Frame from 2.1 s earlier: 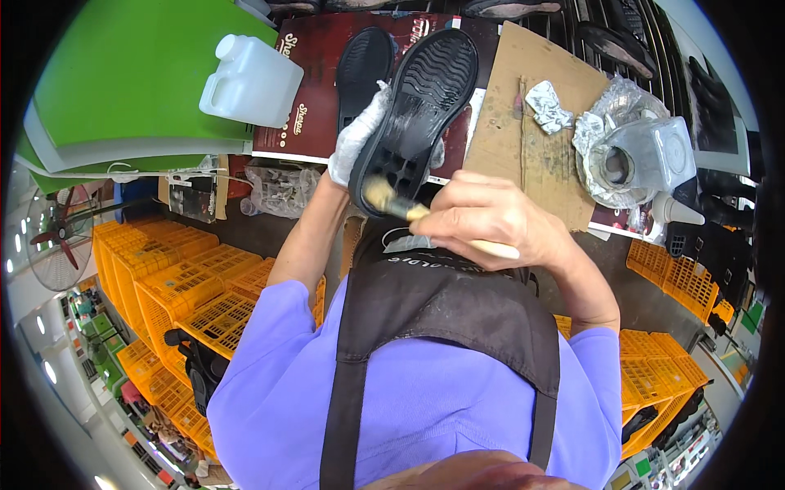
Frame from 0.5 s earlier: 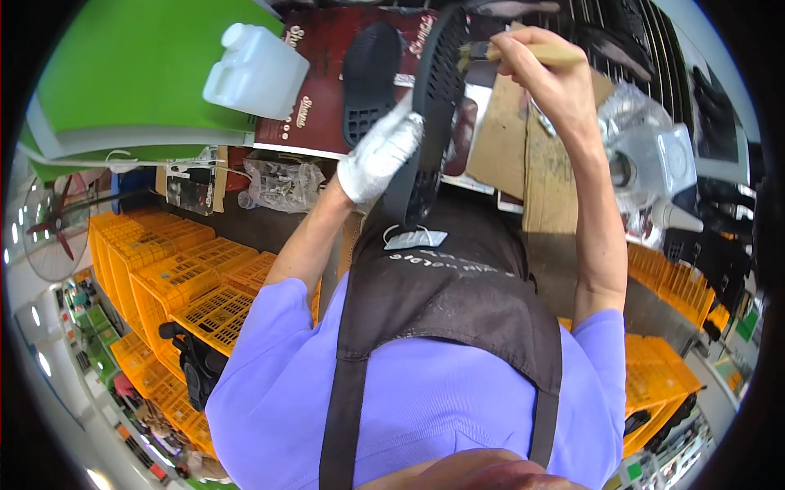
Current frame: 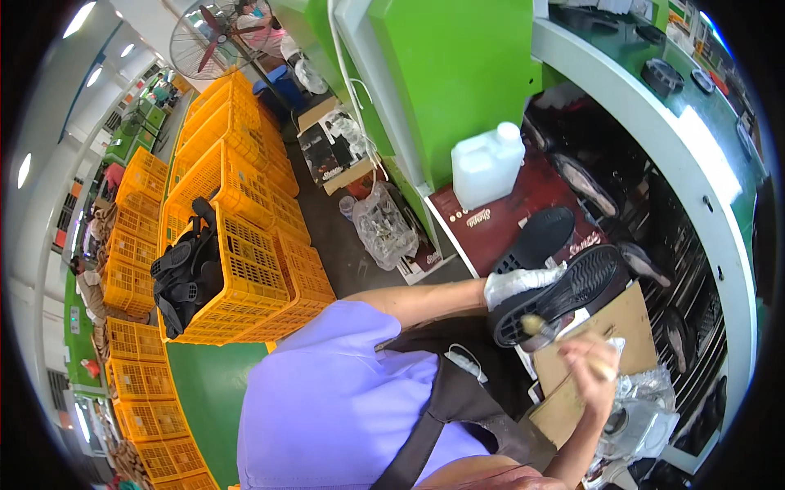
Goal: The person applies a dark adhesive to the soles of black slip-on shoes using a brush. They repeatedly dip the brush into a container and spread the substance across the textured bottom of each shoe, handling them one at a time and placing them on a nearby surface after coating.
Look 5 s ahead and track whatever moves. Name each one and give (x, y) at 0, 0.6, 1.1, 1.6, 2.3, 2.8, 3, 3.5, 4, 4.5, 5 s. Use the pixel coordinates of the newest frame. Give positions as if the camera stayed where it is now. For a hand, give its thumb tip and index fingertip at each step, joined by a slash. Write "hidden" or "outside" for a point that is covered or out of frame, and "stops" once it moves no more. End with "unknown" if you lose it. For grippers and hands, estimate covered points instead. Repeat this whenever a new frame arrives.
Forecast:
wooden-handled brush: (569, 348) (559, 348) (526, 361) (616, 328) (639, 394) (610, 398) (604, 402) (612, 436) (614, 431) (606, 446) (608, 443)
black rubber shoe sole: (558, 295) (550, 286) (547, 294) (540, 313) (690, 235) hidden hidden hidden hidden hidden hidden
black rubber shoe sole: (534, 243) (534, 243) (534, 243) (534, 243) (534, 243) (534, 243) (534, 243) (545, 244) (554, 216) (593, 307) (593, 309)
left hand: (558, 267)/(575, 293) (546, 257)/(567, 279) (553, 258)/(572, 282) (546, 267)/(550, 319) (701, 174)/(721, 228) (706, 121)/(710, 135) (628, 208)/(623, 199) (522, 283)/(519, 223) (543, 269)/(552, 216) (580, 291)/(595, 302) (577, 279)/(595, 311)
right hand: (569, 355)/(569, 348) (563, 346)/(567, 330) (526, 374)/(524, 361) (608, 331)/(612, 320) (637, 405)/(642, 390) (610, 403)/(611, 391) (604, 408)/(606, 397) (615, 436)/(615, 429) (618, 424)/(615, 427) (614, 439)/(609, 438) (603, 444)/(606, 439)

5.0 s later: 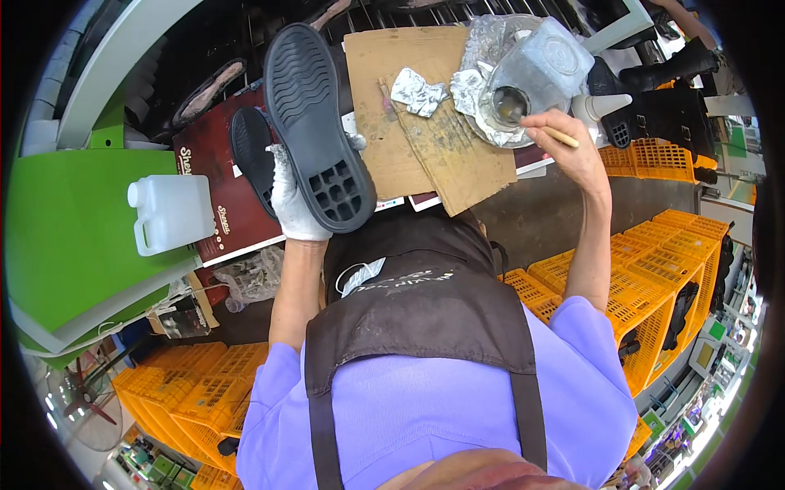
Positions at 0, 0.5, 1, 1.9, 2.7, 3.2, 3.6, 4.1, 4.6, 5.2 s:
wooden-handled brush: (536, 125) (552, 121) (520, 121) (417, 113) (354, 161) (341, 174) (353, 128) (373, 79) (359, 119) (346, 144)
black rubber shoe sole: (316, 129) (271, 131) (282, 147) (310, 158) (317, 162) (328, 153) (321, 147) (345, 171) (314, 187) (283, 169)
left hand: (271, 149)/(327, 122) (314, 149)/(300, 95) (382, 140)/(327, 83) (396, 147)/(341, 94) (352, 132)/(369, 112) (381, 147)/(375, 168) (399, 161)/(387, 165) (350, 230)/(375, 181) (309, 217)/(355, 150) (264, 142)/(316, 131)
right hand: (534, 133)/(530, 125) (552, 118)/(545, 117) (542, 119)/(522, 111) (425, 106)/(411, 104) (355, 154)/(341, 154) (340, 168)/(328, 166) (354, 126)/(337, 120) (363, 80)/(350, 76) (346, 119)/(337, 120) (332, 143)/(326, 145)

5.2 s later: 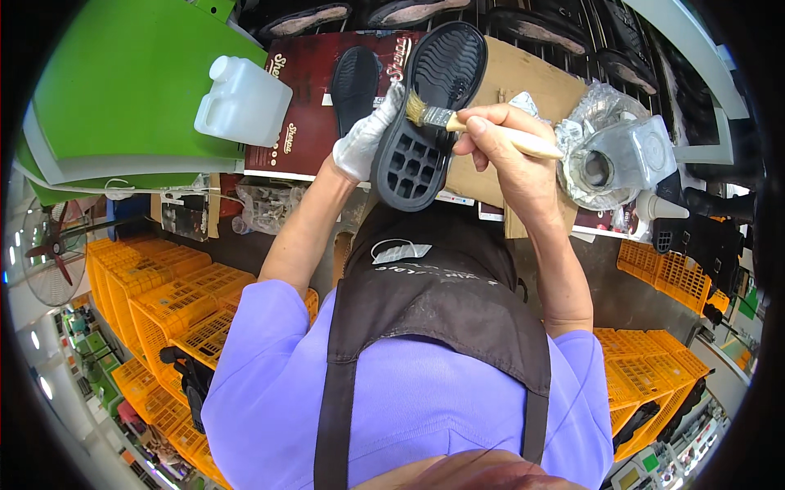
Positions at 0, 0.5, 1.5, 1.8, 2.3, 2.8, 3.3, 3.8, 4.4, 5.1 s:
wooden-handled brush: (481, 129) (467, 155) (451, 172) (513, 170) (542, 118) (435, 130) (399, 138) (444, 89) (414, 193) (451, 157)
black rubber shoe sole: (428, 118) (419, 110) (440, 189) (428, 160) (364, 99) (398, 117) (410, 116) (423, 145) (386, 118) (393, 129)
left hand: (389, 86)/(436, 103) (392, 77)/(438, 81) (431, 148)/(451, 155) (439, 108)/(453, 132) (452, 115)/(433, 51) (388, 85)/(430, 66) (467, 167)/(474, 131) (431, 205)/(455, 158) (325, 92)/(395, 96) (350, 106)/(403, 110)
right hand: (473, 121)/(460, 120) (458, 148)/(447, 147) (462, 189)/(446, 180) (521, 182)/(507, 170) (551, 115)/(539, 104) (421, 129)/(417, 121) (379, 144)/(379, 132) (429, 96)/(425, 89) (425, 206)/(405, 191) (447, 147)/(437, 140)

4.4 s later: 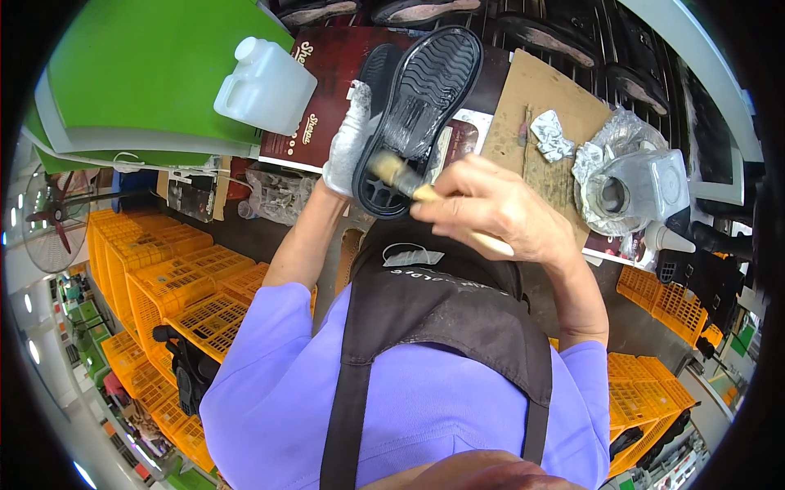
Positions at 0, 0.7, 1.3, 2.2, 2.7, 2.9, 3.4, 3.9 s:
wooden-handled brush: (440, 203) (481, 172) (459, 156) (457, 188) (542, 110) (487, 154) (504, 147) (479, 122)
black rubber shoe sole: (416, 121) (421, 134) (430, 119) (432, 128) (456, 134) (429, 116) stops
left hand: (356, 87)/(426, 99) (380, 105)/(432, 115) (400, 115)/(430, 101) (369, 94)/(439, 110) (417, 116)/(462, 141) (384, 96)/(436, 117) (385, 94)/(441, 110) (384, 105)/(428, 107)
right hand: (448, 217)/(431, 201) (479, 161)/(469, 152) (453, 152)/(443, 158) (470, 205)/(447, 193) (523, 114)/(521, 103) (484, 158)/(470, 149) (490, 161)/(482, 146) (466, 139)/(459, 122)

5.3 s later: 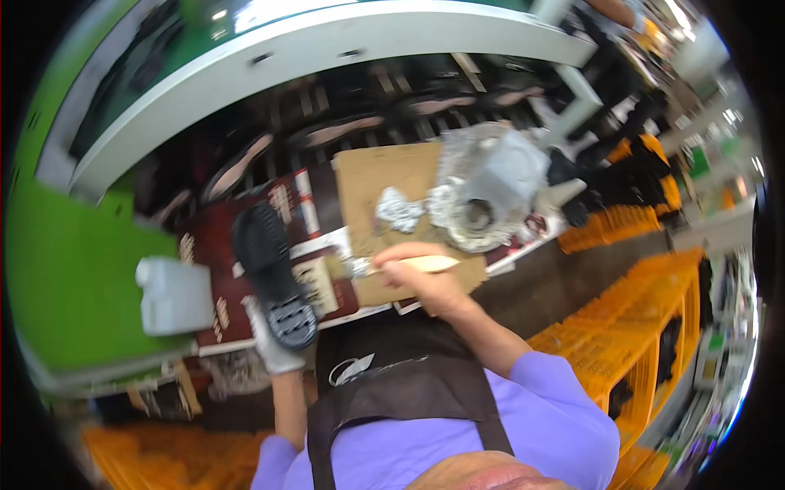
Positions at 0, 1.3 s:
wooden-handled brush: (395, 265) (469, 237)
left hand: (246, 299)/(279, 278) (260, 203)/(251, 189)
right hand: (389, 267)/(376, 262) (471, 234)/(464, 224)

